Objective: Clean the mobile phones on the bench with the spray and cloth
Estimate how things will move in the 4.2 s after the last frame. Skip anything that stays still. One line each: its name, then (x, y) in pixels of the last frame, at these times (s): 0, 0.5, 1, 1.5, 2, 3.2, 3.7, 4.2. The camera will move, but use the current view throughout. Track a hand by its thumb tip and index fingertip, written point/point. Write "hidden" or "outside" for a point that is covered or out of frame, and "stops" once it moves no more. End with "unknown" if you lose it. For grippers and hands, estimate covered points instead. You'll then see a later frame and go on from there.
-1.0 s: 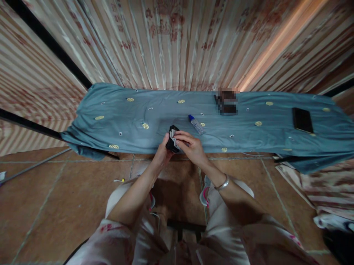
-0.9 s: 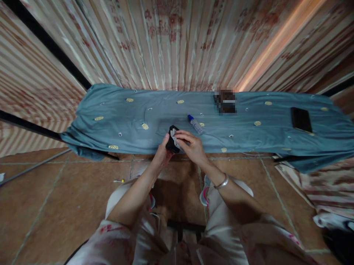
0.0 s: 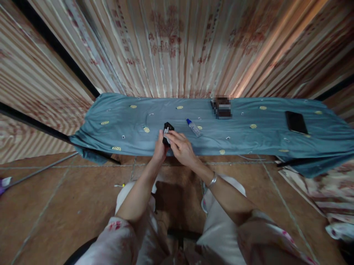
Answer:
small thick black phone: (168, 134) (172, 136) (177, 138) (177, 137) (174, 134) (168, 129) (173, 135) (177, 137)
small grey cleaning cloth: (167, 134) (170, 130) (176, 124) (180, 128) (178, 129) (171, 135) (175, 133) (181, 132)
right hand: (172, 142)/(162, 135) (175, 140)/(165, 134) (180, 130)/(173, 125) (181, 130)/(176, 124) (180, 132)/(175, 127) (173, 138)/(168, 132) (175, 136)/(174, 128) (180, 130)/(180, 126)

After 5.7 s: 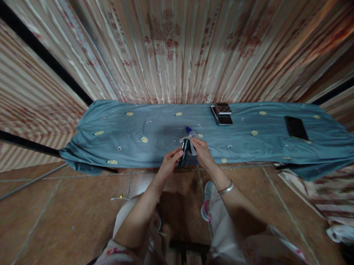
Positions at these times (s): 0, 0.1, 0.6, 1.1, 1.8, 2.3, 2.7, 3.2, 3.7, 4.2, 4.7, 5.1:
small thick black phone: (184, 152) (185, 152) (183, 147) (175, 144) (171, 143) (173, 143) (174, 141) (183, 139) (194, 140) (219, 128) (211, 128) (209, 121)
small grey cleaning cloth: (191, 144) (191, 144) (187, 143) (183, 153) (177, 147) (179, 145) (182, 147) (195, 156) (207, 158) (225, 146) (218, 141) (214, 131)
left hand: (183, 151)/(185, 148) (184, 151)/(187, 148) (182, 148)/(181, 145) (175, 144)/(174, 143) (174, 142)/(173, 146) (170, 141)/(176, 142) (171, 139)/(177, 140) (178, 137)/(181, 140) (189, 138)/(193, 140) (194, 141)/(198, 142) (197, 144)/(198, 144) (196, 143)/(197, 143)
right hand: (190, 137)/(182, 139) (190, 136)/(183, 139) (185, 141)/(180, 143) (183, 146)/(178, 149) (181, 150)/(174, 141) (182, 150)/(175, 141) (185, 148)/(179, 141) (195, 141)/(191, 148) (199, 144)/(200, 146) (222, 132)/(224, 136) (214, 129)/(216, 132) (211, 122)/(214, 124)

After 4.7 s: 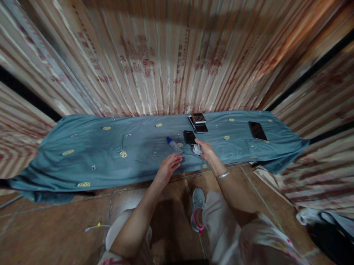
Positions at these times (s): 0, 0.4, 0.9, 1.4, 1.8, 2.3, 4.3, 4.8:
small thick black phone: (190, 138) (188, 131) (197, 132) (202, 129) stops
small grey cleaning cloth: (197, 149) (193, 140) (203, 146) (200, 140) (199, 138) (201, 141) (164, 146) (164, 146)
left hand: (176, 155)/(178, 154) (176, 154)/(177, 153) (176, 153)/(178, 153) (176, 154)/(178, 154) (177, 154)/(178, 154) (176, 154)/(178, 154) (169, 162)/(167, 159) (169, 163)/(167, 160)
right hand: (192, 138)/(195, 140) (190, 132)/(193, 134) (201, 137)/(201, 137) (202, 134)/(204, 134) (199, 130)/(200, 132) (199, 130)/(200, 133) (253, 137)/(272, 137) (251, 137)/(267, 136)

